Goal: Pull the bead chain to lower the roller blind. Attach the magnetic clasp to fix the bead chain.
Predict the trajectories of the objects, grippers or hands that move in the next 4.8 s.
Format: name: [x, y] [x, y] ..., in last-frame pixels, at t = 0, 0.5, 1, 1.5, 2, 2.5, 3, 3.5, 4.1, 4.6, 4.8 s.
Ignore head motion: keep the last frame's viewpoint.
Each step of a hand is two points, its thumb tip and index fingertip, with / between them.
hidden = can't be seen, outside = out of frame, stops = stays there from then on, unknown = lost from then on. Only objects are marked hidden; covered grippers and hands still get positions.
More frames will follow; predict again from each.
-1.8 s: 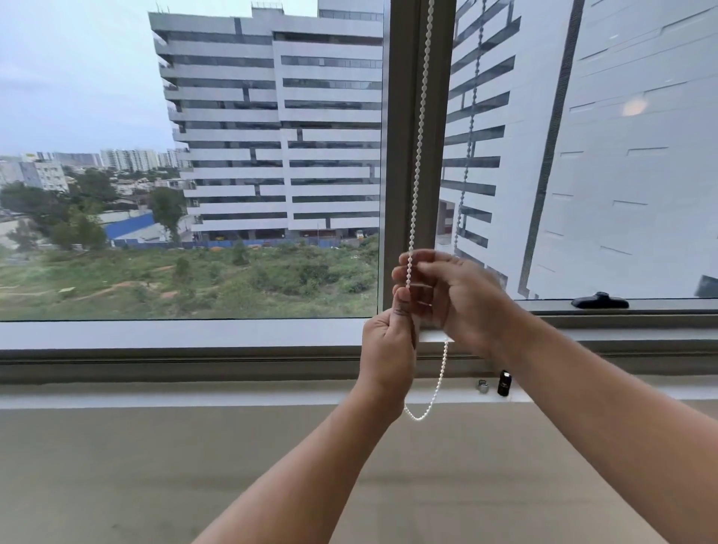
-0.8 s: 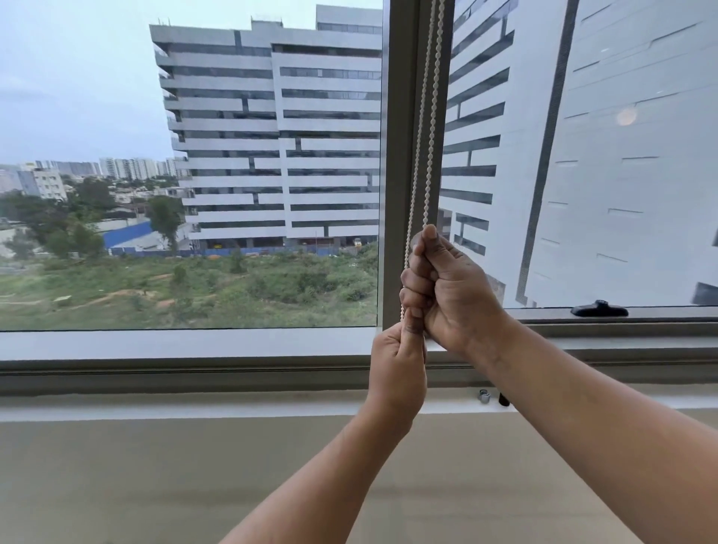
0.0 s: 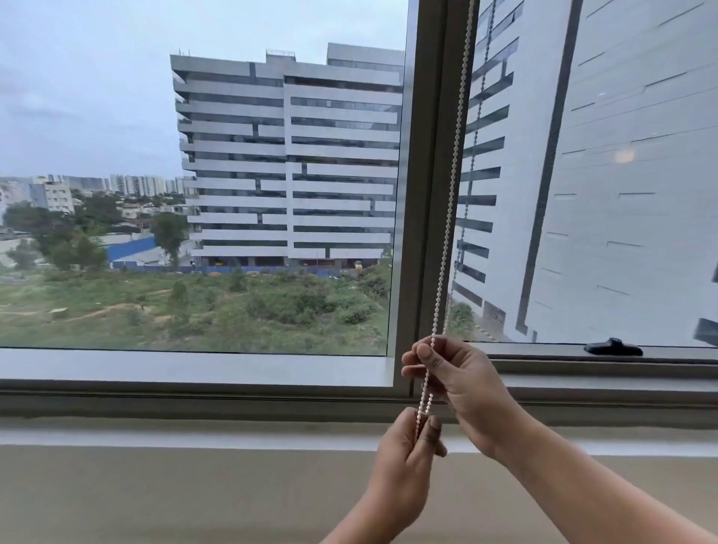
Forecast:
white bead chain: [449, 224] [440, 283] [434, 305] [433, 310] [445, 307] [463, 325] [464, 342] [460, 333] stops
black cylindrical clasp body: [520, 433] [520, 433] [520, 433] [520, 433] [520, 433] [520, 433] [520, 433] [520, 433] [519, 429] [509, 428] [491, 430]
small silver clasp cap: [497, 435] [497, 435] [497, 435] [497, 435] [497, 435] [497, 435] [497, 435] [497, 435] [497, 434] [467, 449] [432, 463]
left hand: [436, 415]/[436, 440] [423, 455]/[431, 460] [419, 470]/[414, 472] [413, 478]/[404, 476] [430, 474]/[420, 467] [477, 456]/[461, 445] [491, 434]/[479, 425] [489, 425]/[490, 446] [502, 435]/[494, 423] [477, 453]/[464, 443] [443, 466]/[432, 458]
right hand: [418, 348]/[412, 350] [410, 431]/[412, 424] [409, 467]/[412, 461] [403, 473]/[406, 469] [419, 469]/[423, 463] [467, 450]/[472, 455] [512, 441]/[521, 446] [517, 434]/[533, 425] [514, 433]/[515, 422] [505, 430]/[501, 424] [486, 435]/[478, 425]

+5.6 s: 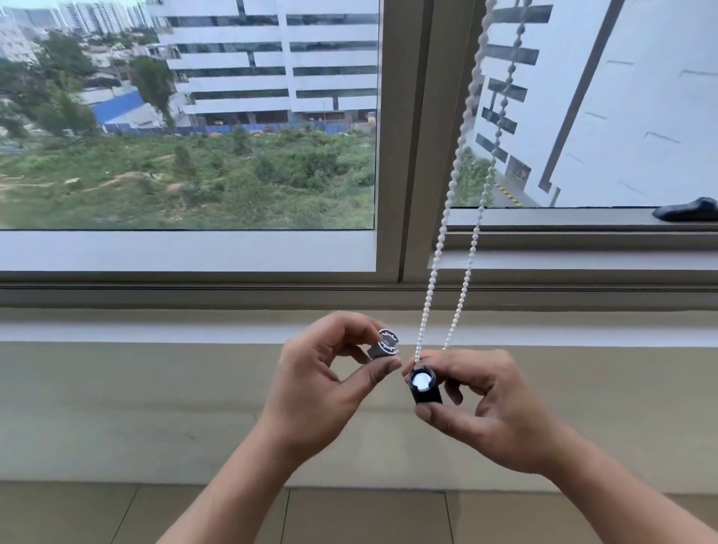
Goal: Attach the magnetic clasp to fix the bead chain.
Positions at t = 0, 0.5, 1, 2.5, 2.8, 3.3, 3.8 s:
white bead chain: [449, 202] [417, 195] [366, 194] [350, 191] [343, 190] [354, 192] [374, 189]
black cylindrical clasp body: [424, 386] [390, 417] [406, 429] [436, 351] [435, 355] [435, 360] [439, 352]
small silver clasp cap: [384, 344] [379, 352] [380, 365] [370, 354] [373, 358] [373, 365] [373, 343]
left hand: [396, 359]/[379, 339] [388, 367]/[372, 295] [384, 369]/[389, 341] [381, 364]/[377, 321] [388, 373]/[380, 317] [384, 371]/[386, 326] [393, 359]/[396, 322]
right hand: [414, 404]/[408, 378] [380, 429]/[375, 406] [396, 444]/[379, 418] [416, 371]/[415, 335] [416, 376]/[415, 329] [411, 378]/[411, 339] [422, 368]/[420, 323]

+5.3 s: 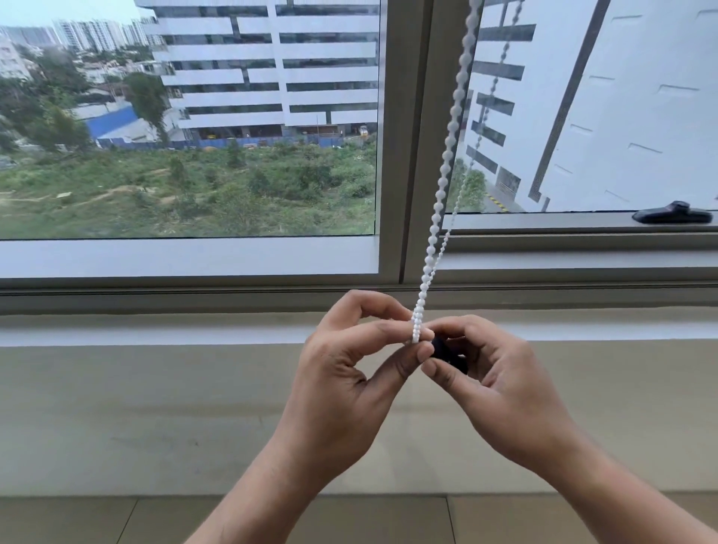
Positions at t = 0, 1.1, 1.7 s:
white bead chain: [442, 191] [443, 163] [430, 163]
black cylindrical clasp body: [448, 353] [416, 342] [409, 342]
left hand: [422, 342]/[429, 331] [426, 308]/[428, 283] [410, 332]/[418, 318]
right hand: [422, 360]/[416, 332] [411, 338]/[410, 330] [409, 337]/[399, 325]

